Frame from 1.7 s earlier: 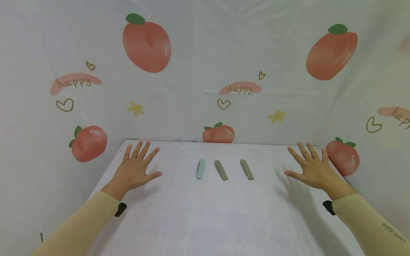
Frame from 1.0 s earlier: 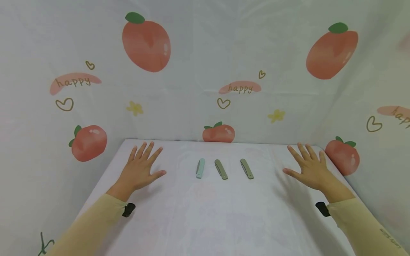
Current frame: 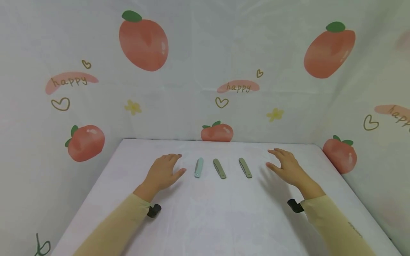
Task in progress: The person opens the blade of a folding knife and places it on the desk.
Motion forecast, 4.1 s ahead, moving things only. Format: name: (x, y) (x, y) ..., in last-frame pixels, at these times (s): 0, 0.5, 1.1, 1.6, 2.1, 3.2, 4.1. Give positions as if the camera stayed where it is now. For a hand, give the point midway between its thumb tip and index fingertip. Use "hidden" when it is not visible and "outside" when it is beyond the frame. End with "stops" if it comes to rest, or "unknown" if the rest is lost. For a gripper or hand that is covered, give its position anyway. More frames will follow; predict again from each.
left hand: (180, 164) (191, 164) (203, 164) (212, 166) (221, 167) (240, 178) (238, 182)
right hand: (267, 159) (257, 158) (248, 159) (243, 161) (240, 163) (240, 165) (243, 167)

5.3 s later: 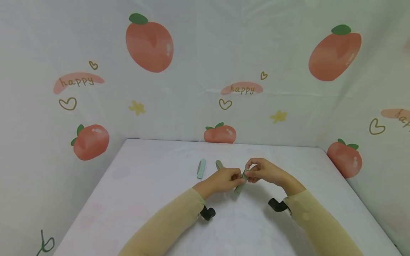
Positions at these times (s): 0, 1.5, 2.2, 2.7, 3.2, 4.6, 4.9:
olive green folding knife: (242, 182) (241, 180) (239, 179) (240, 182) (239, 186) (239, 169) (238, 164)
left hand: (241, 183) (237, 178) (229, 170) (229, 173) (228, 174) (219, 162) (217, 160)
right hand: (245, 174) (246, 172) (248, 172) (248, 174) (244, 178) (252, 165) (252, 162)

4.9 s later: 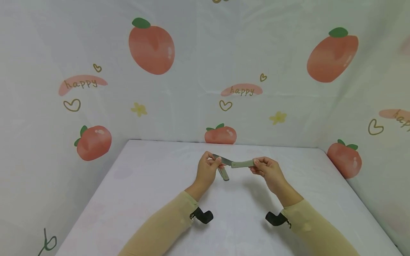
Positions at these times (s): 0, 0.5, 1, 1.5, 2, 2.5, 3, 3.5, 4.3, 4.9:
olive green folding knife: (238, 164) (235, 158) (233, 158) (234, 167) (234, 172) (237, 176) (239, 179) (246, 183) (250, 187) (250, 187)
olive green folding knife: (224, 174) (224, 174) (224, 174) (224, 174) (224, 174) (224, 174) (224, 174) (224, 174) (224, 174) (217, 168)
left hand: (217, 160) (215, 157) (213, 157) (212, 165) (212, 172) (215, 176) (217, 180) (218, 175) (216, 167) (219, 167)
right hand: (251, 162) (252, 158) (249, 160) (250, 169) (253, 175) (255, 179) (257, 181) (264, 185) (268, 189) (270, 190)

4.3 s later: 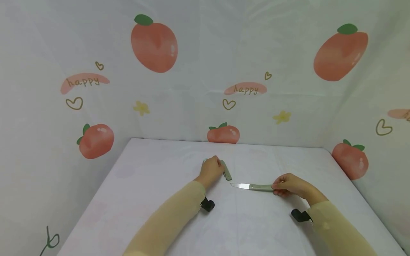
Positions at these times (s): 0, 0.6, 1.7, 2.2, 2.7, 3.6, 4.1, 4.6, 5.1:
olive green folding knife: (226, 171) (225, 171) (225, 168) (229, 166) (235, 171) (233, 181) (234, 182) (234, 179) (232, 174)
left hand: (219, 167) (221, 167) (224, 169) (228, 167) (233, 171) (233, 177) (233, 178) (228, 172) (219, 165)
right hand: (271, 190) (273, 191) (267, 177) (254, 166) (243, 163) (236, 170) (237, 172) (241, 170) (244, 170)

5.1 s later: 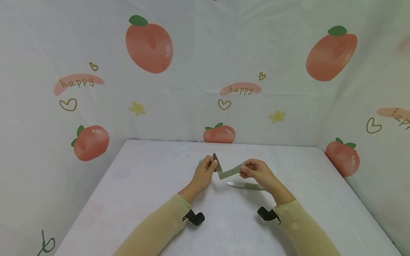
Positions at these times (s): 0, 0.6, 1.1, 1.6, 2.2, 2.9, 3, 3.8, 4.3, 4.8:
olive green folding knife: (227, 173) (229, 179) (227, 183) (227, 187) (227, 173) (225, 160) (225, 160) (224, 172) (224, 178) (224, 184)
left hand: (215, 164) (214, 169) (212, 172) (211, 177) (206, 167) (204, 159) (204, 159) (205, 173) (203, 179) (204, 186)
right hand: (240, 169) (240, 173) (238, 178) (238, 181) (241, 168) (242, 161) (241, 161) (240, 172) (240, 181) (242, 186)

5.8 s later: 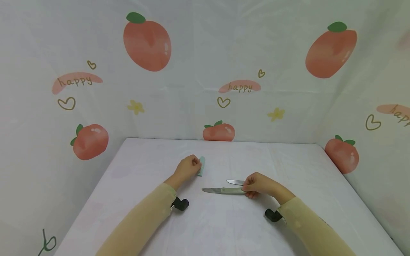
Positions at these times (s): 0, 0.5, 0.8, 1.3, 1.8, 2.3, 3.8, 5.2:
light blue folding knife: (202, 166) (202, 166) (200, 166) (203, 167) (204, 169) (210, 170) (215, 182) (210, 172)
left hand: (198, 165) (195, 164) (197, 165) (199, 168) (202, 167) (207, 168) (212, 177) (201, 163)
right hand: (242, 193) (244, 193) (244, 192) (243, 184) (234, 173) (224, 165) (216, 169) (228, 163)

